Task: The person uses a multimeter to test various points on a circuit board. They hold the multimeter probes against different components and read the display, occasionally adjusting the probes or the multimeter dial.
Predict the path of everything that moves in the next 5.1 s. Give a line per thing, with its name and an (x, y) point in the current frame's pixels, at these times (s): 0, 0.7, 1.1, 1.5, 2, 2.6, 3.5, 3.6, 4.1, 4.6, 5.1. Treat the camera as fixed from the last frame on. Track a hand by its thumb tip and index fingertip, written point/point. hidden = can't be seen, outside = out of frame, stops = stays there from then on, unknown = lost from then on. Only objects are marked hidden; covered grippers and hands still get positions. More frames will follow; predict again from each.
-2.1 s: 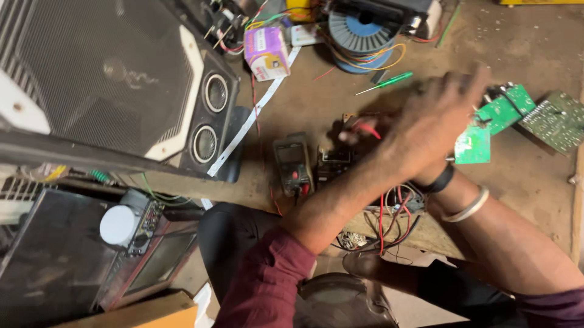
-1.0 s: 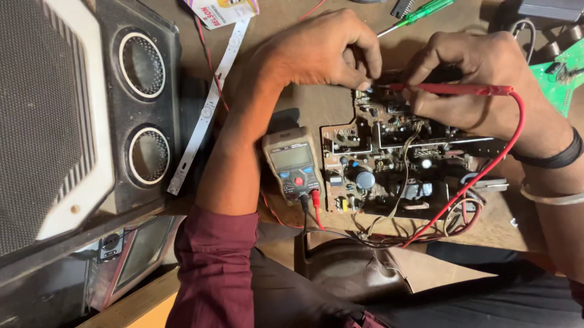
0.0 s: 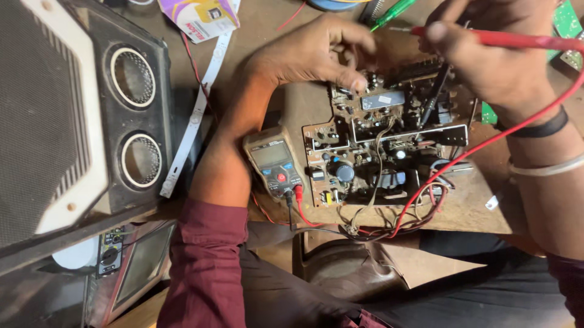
red multimeter probe with lead: (488, 38) (414, 64) (412, 38) (389, 15) (325, 27) (351, 68) (374, 31) (350, 53) (356, 1) (343, 31) (325, 38)
black multimeter probe with lead: (435, 94) (435, 94) (435, 94) (460, 91) (445, 78) (451, 93) (446, 91) (447, 92) (445, 90) (442, 94) (440, 93)
left hand: (361, 89)/(377, 59) (373, 84)/(373, 72) (359, 51)/(372, 60) outside/(343, 11) outside (347, 68)/(379, 39) (360, 56)/(364, 46) (359, 69)/(363, 53) (376, 22)/(374, 25) (360, 52)/(374, 54) (343, 61)/(359, 51)
right hand: (432, 34)/(438, 44) (396, 73)/(399, 57) (459, 62)/(455, 36) (459, 55)/(451, 29) (449, 25)/(437, 25) (476, 25)/(460, 35) (484, 33)/(468, 30) (485, 33)/(468, 30) (483, 26)/(468, 30) (477, 30)/(463, 30) (477, 32)/(464, 34)

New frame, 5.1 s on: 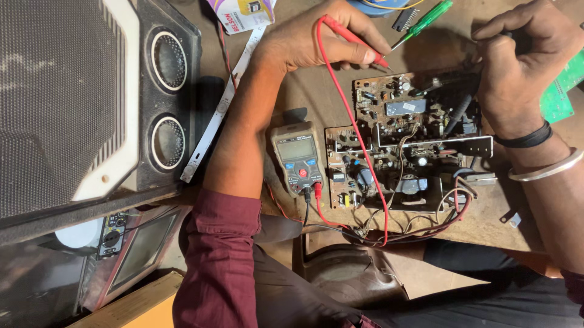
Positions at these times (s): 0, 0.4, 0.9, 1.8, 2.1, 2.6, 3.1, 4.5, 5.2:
red multimeter probe with lead: (353, 40) (357, 44) (360, 44) (354, 46) (357, 41) (363, 41) (340, 41) (361, 48) (363, 44)
black multimeter probe with lead: (464, 102) (464, 103) (464, 105) (465, 103) (469, 101) (489, 103) (501, 132) (489, 126) (470, 110)
left hand: (369, 64)/(385, 56) (376, 66)/(385, 61) (377, 67)/(385, 62) (375, 70)/(383, 64) (377, 66)/(386, 60) (383, 66)/(391, 66) (354, 59)/(366, 57) (375, 68)/(386, 65) (382, 66)/(390, 65)
right hand: (504, 45)/(491, 46) (501, 40)/(487, 41) (502, 39)/(485, 42) (503, 40)/(484, 43) (504, 31)/(486, 42) (521, 47)/(512, 45) (524, 56)/(520, 52) (516, 59)/(510, 54) (515, 49)/(505, 43)

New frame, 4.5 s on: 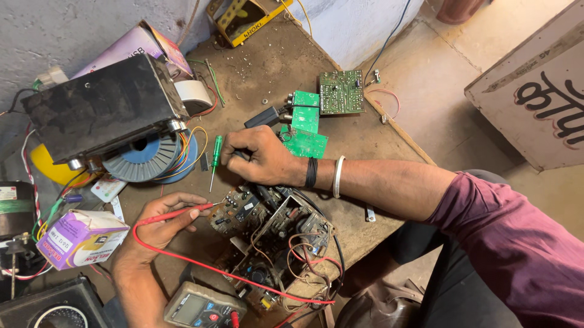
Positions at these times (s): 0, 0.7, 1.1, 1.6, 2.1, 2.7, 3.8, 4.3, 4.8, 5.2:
red multimeter probe with lead: (178, 213) (174, 212) (168, 219) (166, 220) (163, 219) (163, 224) (170, 218) (183, 213) (194, 209) (202, 213)
black multimeter probe with lead: (261, 190) (254, 188) (250, 186) (251, 185) (251, 184) (248, 183) (264, 177) (272, 172) (274, 165) (275, 166)
left hand: (196, 213)/(205, 202) (195, 211)/(204, 202) (187, 218)/(193, 209) (186, 219)/(192, 210) (184, 219)/(190, 210) (189, 222)/(191, 219) (193, 217)/(195, 217) (202, 212)/(207, 216) (205, 200)/(209, 213) (205, 201)/(209, 213)
right hand: (232, 160)/(228, 161) (230, 155)/(225, 156) (225, 154)/(222, 158) (224, 150)/(222, 157) (224, 149)/(222, 158) (216, 148)/(220, 159) (237, 141)/(235, 150) (246, 150)/(244, 155) stops

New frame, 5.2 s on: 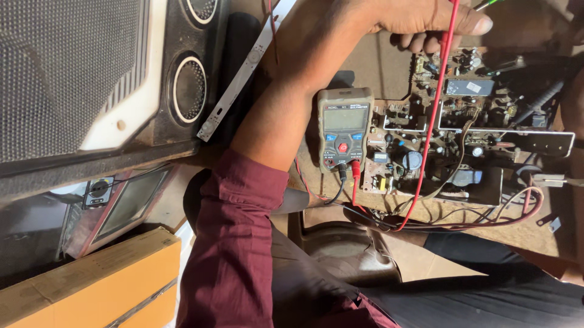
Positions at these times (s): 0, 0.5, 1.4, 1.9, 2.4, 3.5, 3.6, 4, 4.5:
red multimeter probe with lead: (447, 38) (443, 18) outside outside outside outside outside outside outside
black multimeter probe with lead: (550, 94) (537, 96) (541, 92) (545, 88) (548, 84) (550, 83) (549, 83) (553, 82) (546, 83)
left hand: (483, 33)/(444, 48) (469, 33)/(443, 44) (494, 34)/(473, 44) (481, 32)/(461, 43) (470, 48)/(463, 43) (468, 57)/(460, 47) (468, 58)/(460, 48) (469, 47)/(457, 43) (471, 44)/(462, 39)
right hand: (570, 36)/(555, 38) (574, 38)/(561, 42) outside outside outside outside outside outside outside

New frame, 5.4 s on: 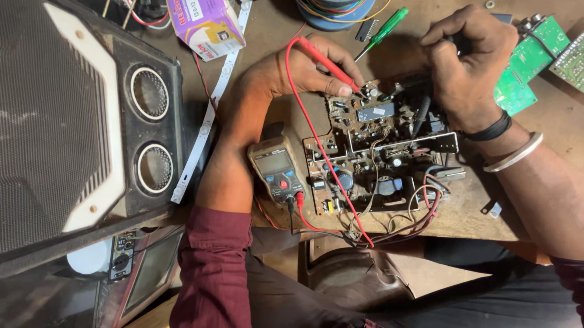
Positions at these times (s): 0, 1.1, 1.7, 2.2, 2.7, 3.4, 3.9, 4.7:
red multimeter probe with lead: (329, 66) (332, 59) (329, 49) (337, 49) (343, 49) (339, 57) (337, 67) (347, 56)
left hand: (349, 97)/(360, 84) (357, 85)/(364, 81) (354, 76)/(355, 74) (358, 74)/(355, 73) (359, 82)/(357, 75) (358, 90)/(361, 74) (346, 98)/(357, 84) (354, 88)/(357, 78)

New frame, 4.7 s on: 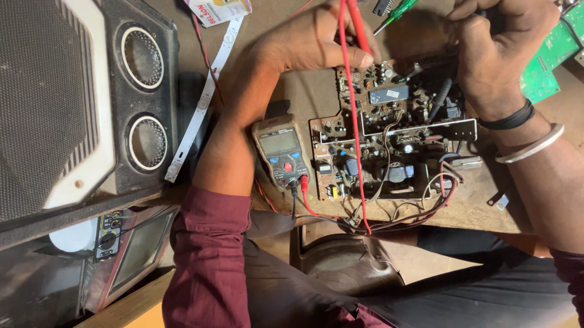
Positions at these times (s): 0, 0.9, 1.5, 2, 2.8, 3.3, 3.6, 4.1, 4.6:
red multimeter probe with lead: (360, 30) (354, 46) (342, 44) (343, 40) (349, 39) (341, 40) (334, 37) stops
left hand: (365, 67)/(368, 57) (360, 75)/(371, 61) (358, 77)/(373, 62) (359, 76)/(371, 63) (363, 77)/(370, 63) (359, 74)/(368, 59) (349, 71)/(358, 58) (347, 73)/(355, 61) (345, 72)/(355, 63)

